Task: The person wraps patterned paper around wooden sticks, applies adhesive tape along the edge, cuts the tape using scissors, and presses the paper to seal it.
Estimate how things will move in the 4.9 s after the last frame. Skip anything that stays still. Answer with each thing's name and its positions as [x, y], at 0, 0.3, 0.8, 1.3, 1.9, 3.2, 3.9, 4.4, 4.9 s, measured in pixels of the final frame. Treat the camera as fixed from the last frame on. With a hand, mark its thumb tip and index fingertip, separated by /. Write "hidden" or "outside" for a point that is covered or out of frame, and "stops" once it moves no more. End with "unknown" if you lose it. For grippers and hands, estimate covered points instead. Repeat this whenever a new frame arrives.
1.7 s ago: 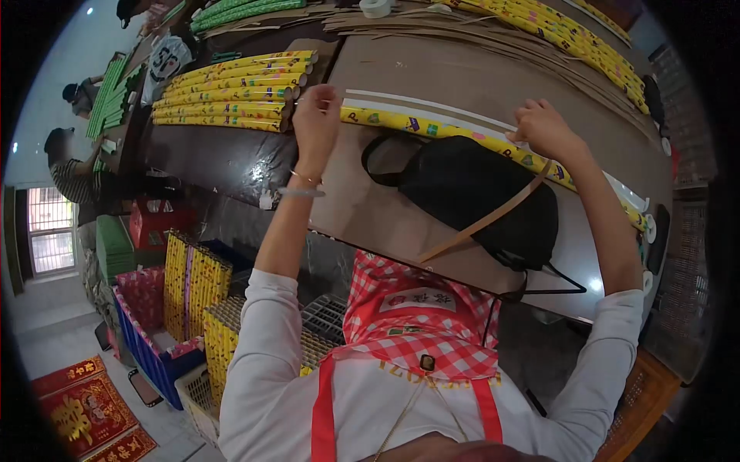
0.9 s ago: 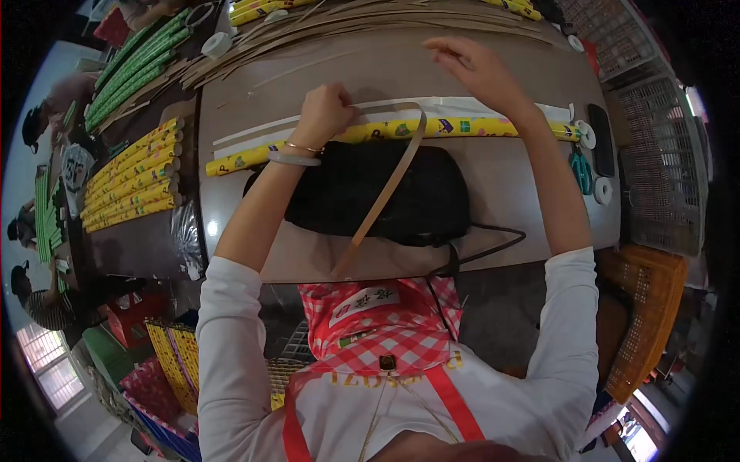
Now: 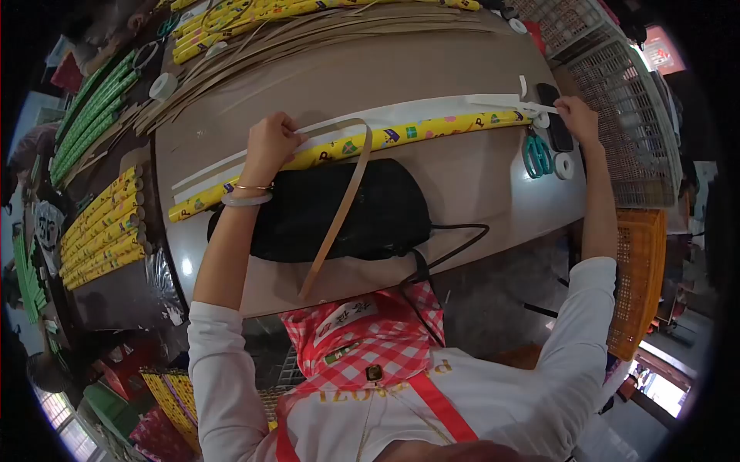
teal-handled scissors: [535, 150] [535, 150] [539, 180] [522, 223] [427, 152] [422, 151] [417, 151] [422, 148] [422, 143]
curled white tape strip: [523, 88] [515, 83] [500, 70] stops
left hand: [305, 137]/[294, 132] [305, 137]/[293, 130] [299, 133]/[292, 127] [338, 90]/[336, 82] [380, 125]/[384, 112] [383, 118]/[385, 116] stops
right hand: [561, 110]/[560, 104] [530, 129]/[531, 124] [538, 190]/[550, 172] [534, 232]/[518, 202] [414, 167]/[434, 141] [416, 163]/[434, 144] [414, 158]/[432, 144] [411, 154]/[423, 146] [412, 152]/[428, 146]

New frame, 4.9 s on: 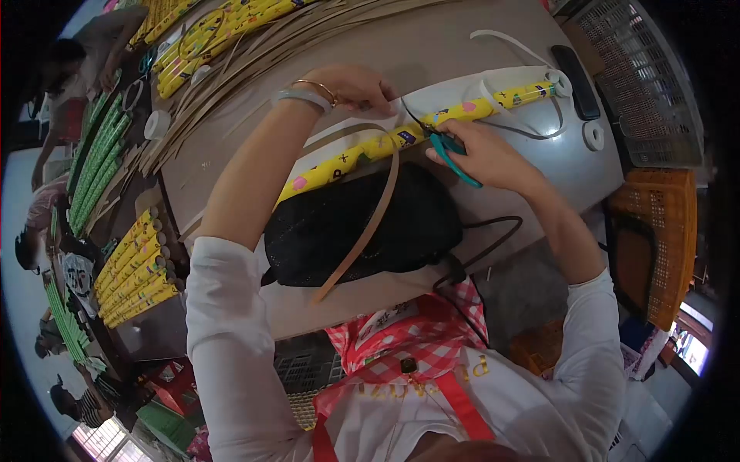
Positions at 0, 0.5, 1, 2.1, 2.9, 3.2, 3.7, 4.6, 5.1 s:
teal-handled scissors: [439, 142] [444, 141] [540, 171] [546, 162] stops
long brown paper strip: [388, 133] [385, 132] [386, 147] [373, 125] [404, 102] [405, 100] [404, 103] [428, 103] [454, 90]
left hand: [391, 115]/[390, 112] [392, 114]/[392, 112] [391, 114]/[390, 87] [333, 142]/[330, 133] [334, 135]/[330, 132] [333, 136]/[328, 134] [333, 136]/[328, 132] [348, 120]/[348, 112] [444, 99]/[442, 91]
right hand: [430, 154]/[446, 142] [431, 140]/[436, 152] [548, 189]/[538, 153] [405, 154]/[383, 117] [463, 87]/[469, 87] [462, 84]/[470, 81] [459, 85]/[470, 88] [507, 97]/[523, 71] [506, 85]/[510, 85]

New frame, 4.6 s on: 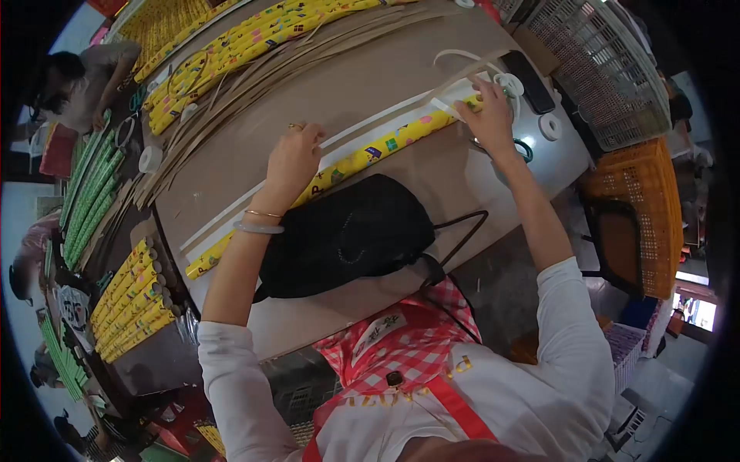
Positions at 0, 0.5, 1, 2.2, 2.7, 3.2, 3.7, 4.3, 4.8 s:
teal-handled scissors: [518, 149] [518, 149] [518, 149] [506, 153] [498, 157] [499, 167] [492, 155] [479, 136] [475, 139]
long brown paper strip: [387, 120] [411, 107] [407, 108] [423, 101] [363, 131] [335, 147] [372, 131] [393, 119] [381, 119]
curled white tape strip: [465, 53] [465, 53] [481, 45] [510, 41] stops
yellow patterned paper tube: [350, 164] [350, 164] [350, 164] [350, 164] [350, 164] [350, 164] [350, 164] [379, 148] [375, 151]
left hand: [321, 143]/[320, 136] [403, 117]/[401, 110] [401, 117]/[395, 110] [417, 112]/[415, 92] [445, 92]/[438, 83] [416, 93]/[406, 92] [429, 98]/[423, 100] [430, 99]/[427, 100] [427, 99]/[429, 103]
right hand: [458, 104]/[469, 79] [457, 95]/[462, 94] [470, 79]/[462, 63] [519, 146]/[514, 129] [517, 175]/[519, 150] [516, 181]/[516, 153] [495, 170]/[497, 135] [490, 151]/[487, 122] [483, 151]/[480, 125]

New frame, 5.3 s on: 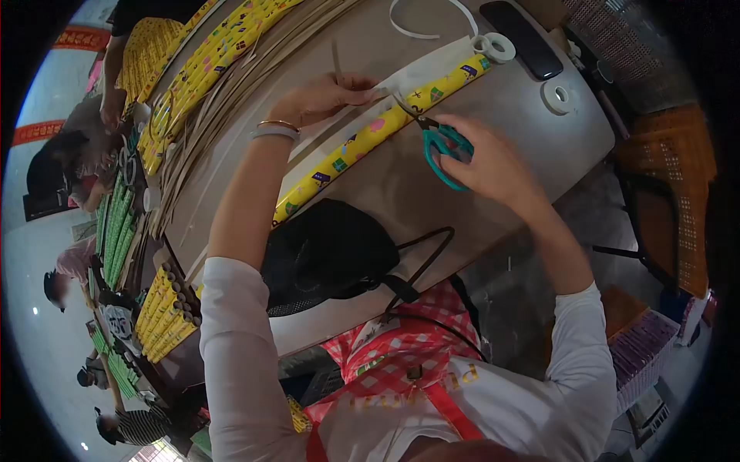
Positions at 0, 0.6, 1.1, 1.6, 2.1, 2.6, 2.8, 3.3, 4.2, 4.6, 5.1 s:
teal-handled scissors: [437, 139] [438, 128] [430, 122] [432, 118] [432, 119] [436, 113] [442, 149] [498, 150] stops
long brown paper strip: [326, 133] [325, 135] [322, 135] [322, 137] [321, 137] [325, 132] [326, 135] [328, 131] [333, 131] [344, 119] [338, 126]
left hand: [375, 94]/[386, 94] [375, 96]/[386, 91] [373, 97]/[383, 94] [378, 97]/[388, 91] [375, 99]/[389, 90] [373, 96]/[383, 89] [373, 95]/[377, 90] [374, 93]/[375, 86] [374, 93]/[368, 85] [345, 69]/[334, 69] [315, 87]/[330, 84]
right hand: [442, 155]/[443, 121] [443, 141]/[445, 113] [436, 138]/[439, 108] [441, 129]/[434, 105] [434, 134]/[429, 109] [441, 125]/[430, 118] [456, 174]/[437, 129] [474, 141]/[470, 127] [387, 90]/[392, 82] [389, 90]/[392, 85] [394, 83]/[397, 76]

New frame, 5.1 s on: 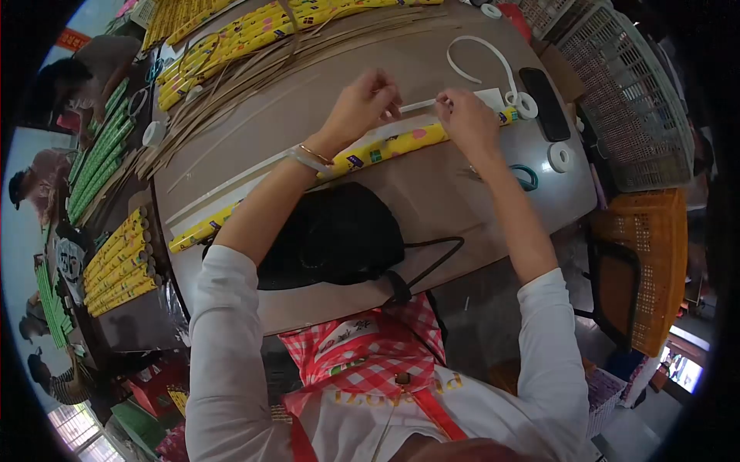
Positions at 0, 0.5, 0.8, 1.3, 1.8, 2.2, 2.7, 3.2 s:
long brown paper strip: [393, 120] [422, 113] [426, 110] [435, 105] [438, 105] [444, 104] [454, 104] [454, 104]
curled white tape strip: [481, 40] [481, 40] [481, 40] [481, 40] [476, 46] [490, 45] [526, 57] [545, 59]
left hand: [390, 80]/[400, 83] [413, 124]/[428, 116] [415, 125]/[422, 120] [413, 125]/[430, 117] [412, 127]/[431, 115] [415, 131]/[434, 112] [417, 130]/[440, 110] [413, 125]/[440, 110]
right hand: [441, 105]/[445, 100] [444, 106]/[447, 100] [446, 108]/[452, 105] [471, 101]/[470, 90] [492, 90]/[491, 84] [507, 90]/[501, 83] [539, 72]/[537, 69] [554, 75]/[553, 71]

